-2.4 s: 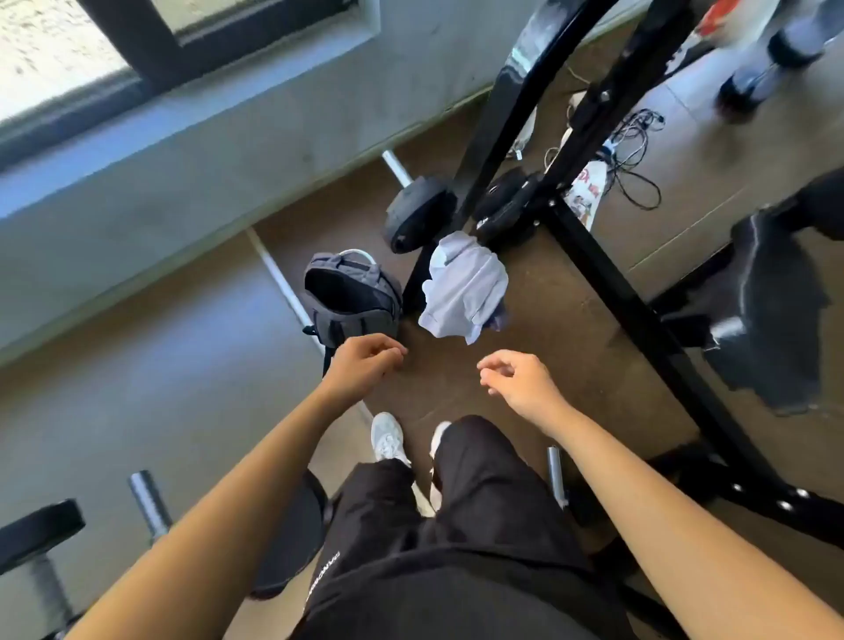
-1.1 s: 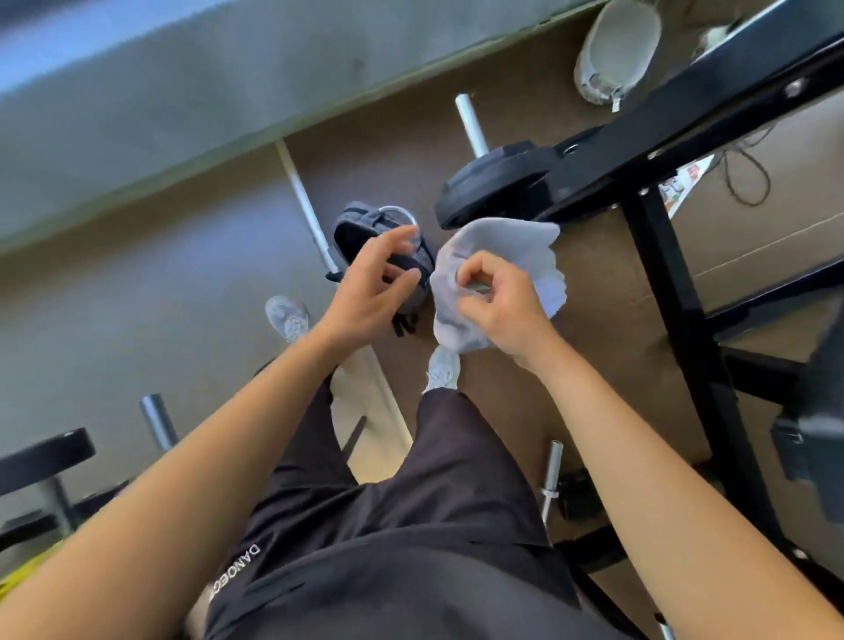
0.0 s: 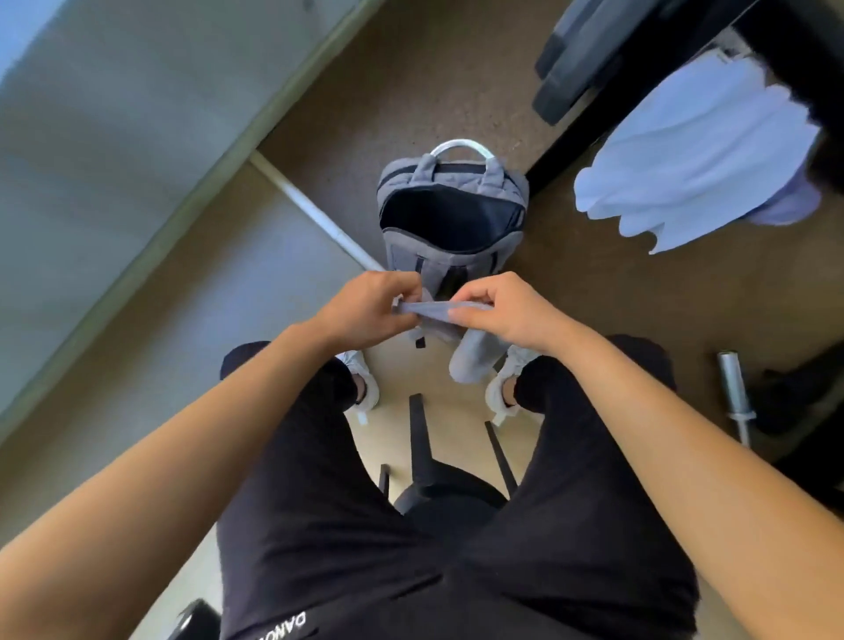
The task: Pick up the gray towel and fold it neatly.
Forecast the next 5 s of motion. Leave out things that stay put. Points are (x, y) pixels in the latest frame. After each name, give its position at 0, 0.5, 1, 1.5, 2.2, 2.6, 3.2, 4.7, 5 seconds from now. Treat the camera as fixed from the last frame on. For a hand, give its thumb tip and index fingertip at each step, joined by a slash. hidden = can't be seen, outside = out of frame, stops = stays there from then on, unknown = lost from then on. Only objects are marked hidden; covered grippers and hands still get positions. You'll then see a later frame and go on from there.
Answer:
gray towel: (464, 335) (488, 343) (458, 360) (469, 366) (470, 384) (465, 395) (451, 419) (495, 407) (513, 380)
left hand: (413, 317)/(400, 309) (391, 317)/(378, 321) (327, 314)/(327, 326) (335, 296)/(333, 316) (460, 360)/(469, 357) (457, 351)/(454, 356) (457, 370)/(456, 364) (474, 385)/(460, 386) (440, 384)/(432, 392)
right hand: (449, 312)/(445, 315) (529, 316)/(530, 325) (604, 310)/(634, 339) (617, 307)/(631, 357) (483, 359)/(475, 340) (478, 363)/(485, 331) (476, 386)/(459, 359) (519, 363)/(522, 362) (583, 327)/(589, 333)

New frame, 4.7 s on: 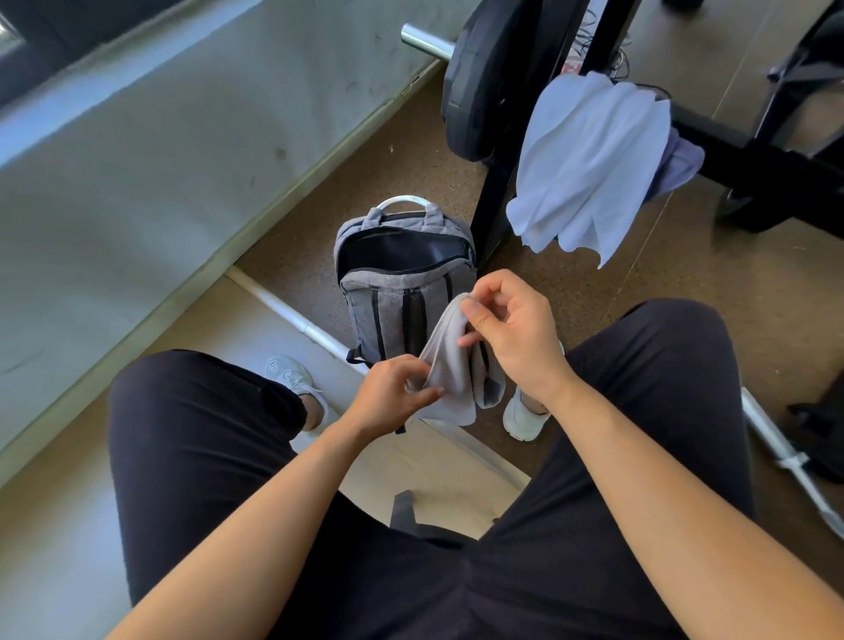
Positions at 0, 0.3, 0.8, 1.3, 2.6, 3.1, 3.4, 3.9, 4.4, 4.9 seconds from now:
gray towel: (455, 366) (472, 342) (430, 341) (403, 368) (385, 347) (403, 352) (425, 384) (424, 348) (441, 387) (438, 346)
left hand: (441, 391)/(426, 393) (406, 409)/(396, 413) (321, 323)/(318, 297) (303, 311)/(309, 306) (281, 298)/(284, 309) (356, 312)/(346, 327) (409, 343)/(406, 353) (417, 353)/(428, 339) (427, 363)/(426, 344) (407, 363)/(399, 365)
right hand: (467, 301)/(472, 302) (530, 267)/(537, 269) (536, 282)/(533, 272) (508, 314)/(506, 311) (488, 335)/(457, 343) (465, 345)/(443, 316) (439, 352)/(439, 346) (442, 357)/(428, 312) (440, 337)/(441, 337) (457, 316)/(456, 317)

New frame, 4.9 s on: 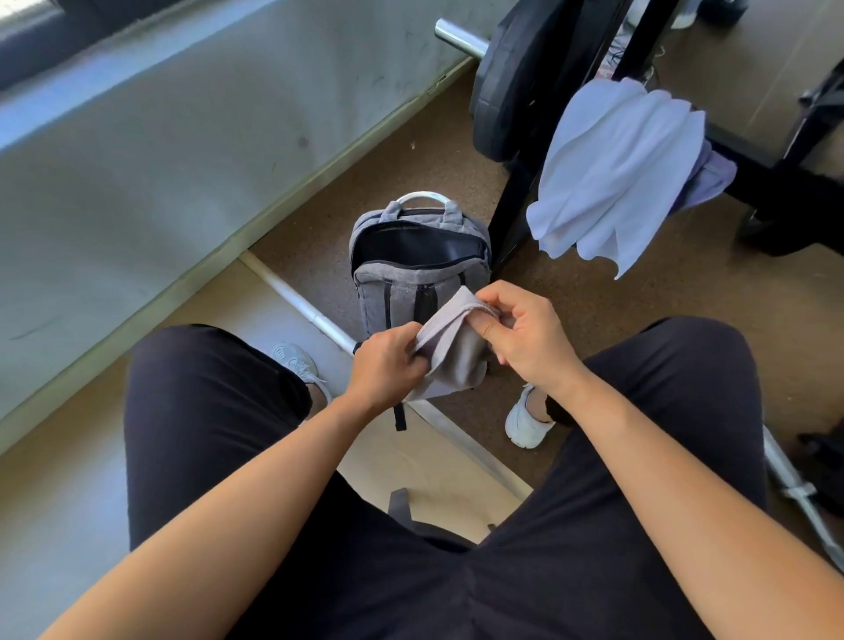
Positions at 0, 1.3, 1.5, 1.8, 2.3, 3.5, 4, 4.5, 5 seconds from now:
gray towel: (451, 343) (445, 334) (465, 344) (461, 328) (461, 342) (455, 308) (441, 315) (436, 329) (446, 318)
left hand: (417, 359)/(409, 360) (342, 295)/(373, 322) (384, 320)/(396, 348) (375, 304)/(382, 311) (437, 331)/(445, 320) (416, 304)/(421, 307) (432, 327)/(431, 314) (418, 325)/(430, 318) (411, 328)/(419, 294)
right hand: (473, 313)/(472, 314) (546, 275)/(547, 295) (542, 274)/(540, 289) (553, 269)/(546, 293) (491, 297)/(487, 323) (490, 283)/(472, 274) (472, 316)/(463, 297) (456, 340)/(443, 317) (478, 319)/(464, 289)

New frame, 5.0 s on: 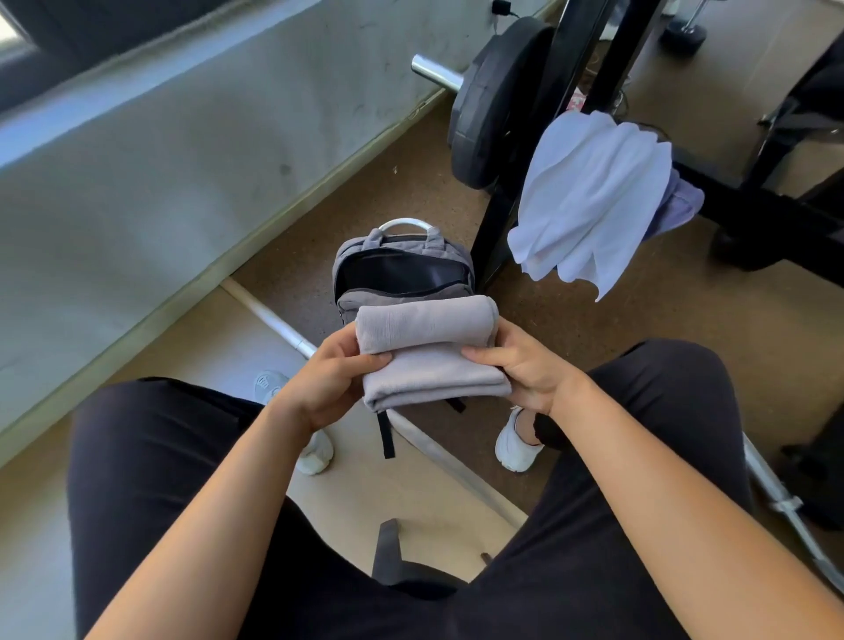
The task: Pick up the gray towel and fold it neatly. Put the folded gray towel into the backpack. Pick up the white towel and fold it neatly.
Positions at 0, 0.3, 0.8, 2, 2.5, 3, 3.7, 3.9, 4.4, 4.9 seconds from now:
gray towel: (430, 351) (430, 363) (427, 369) (396, 281) (405, 334) (407, 345) (408, 316) (408, 316) hidden hidden
left hand: (394, 362)/(402, 327) (379, 362)/(404, 340) (411, 358)/(417, 365) (383, 326)/(382, 251) (389, 339)/(379, 265) (389, 348)/(385, 270) (402, 268)/(406, 270) (439, 264)/(443, 266) (567, 210)/(562, 196) (616, 146)/(597, 168)
right hand: (462, 351)/(447, 320) (468, 350)/(458, 335) (478, 371)/(462, 381) (429, 280)/(417, 280) (429, 328)/(417, 332) (440, 342)/(423, 335) (469, 271)/(459, 271) (538, 234)/(531, 233) (628, 202)/(664, 181) (636, 203)/(655, 175)

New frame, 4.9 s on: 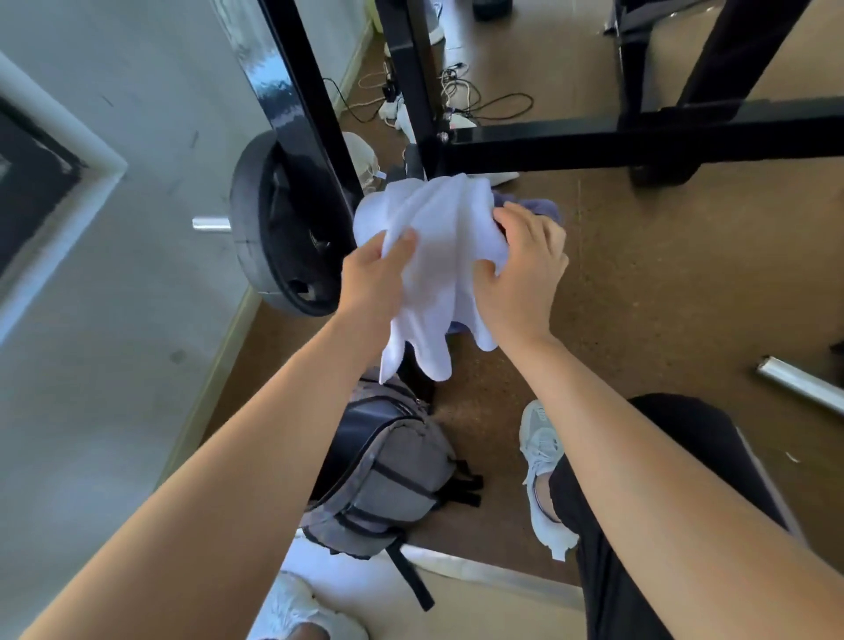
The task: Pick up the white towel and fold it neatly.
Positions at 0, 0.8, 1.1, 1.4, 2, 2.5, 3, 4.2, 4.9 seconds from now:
white towel: (435, 261) (330, 382) (339, 583) (362, 565) (392, 623) (382, 625) (354, 561) (397, 606) (393, 626)
left hand: (417, 228)/(418, 254) (300, 426)/(310, 444) (322, 512)/(304, 539) (346, 582)/(345, 550) outside outside outside outside outside
right hand: (489, 259)/(491, 218) (454, 265)/(475, 204) (436, 289)/(462, 223) (347, 475)/(314, 443) (357, 609)/(354, 611) (439, 584)/(457, 594) (461, 466)/(490, 497) outside/(343, 628) outside/(347, 592)

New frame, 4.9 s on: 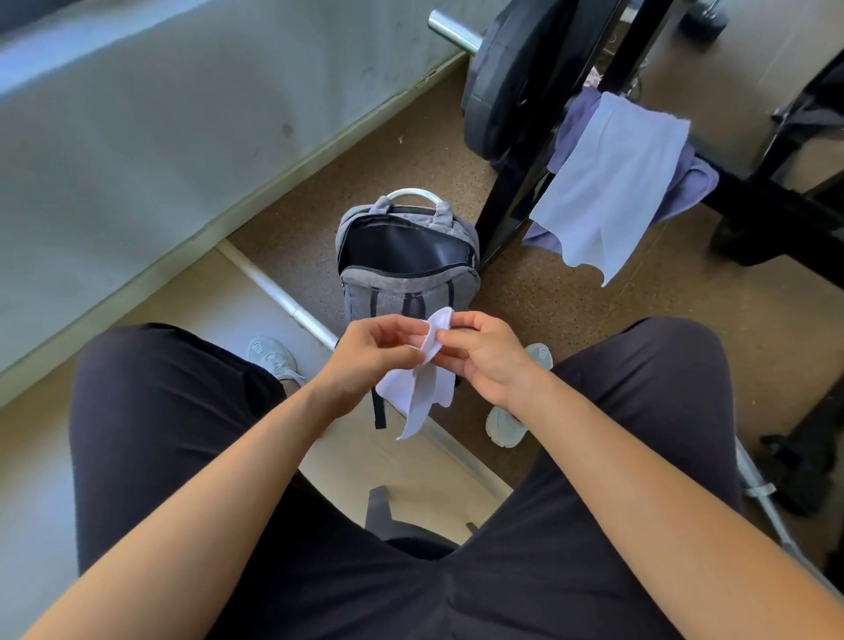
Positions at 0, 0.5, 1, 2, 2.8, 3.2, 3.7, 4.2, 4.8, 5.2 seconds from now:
white towel: (421, 376) (415, 362) (413, 385) (454, 346) (468, 331) (482, 319) (435, 327) (426, 339) (425, 336) (426, 371)
left hand: (420, 356)/(429, 337) (410, 331)/(421, 307) (400, 331)/(411, 317) (423, 319)/(424, 317) (426, 361)/(406, 368) (408, 350)/(401, 357) (343, 301)/(333, 288) (335, 305)/(327, 316) (370, 315)/(354, 336) (421, 343)/(412, 360)
right hand: (435, 335)/(436, 318) (446, 332)/(442, 293) (440, 339)/(426, 337) (474, 296)/(475, 293) (492, 276)/(494, 272) (559, 251)/(550, 259) (526, 291)/(533, 313) (521, 300)/(547, 321) (486, 304)/(496, 333) (432, 332)/(437, 354)

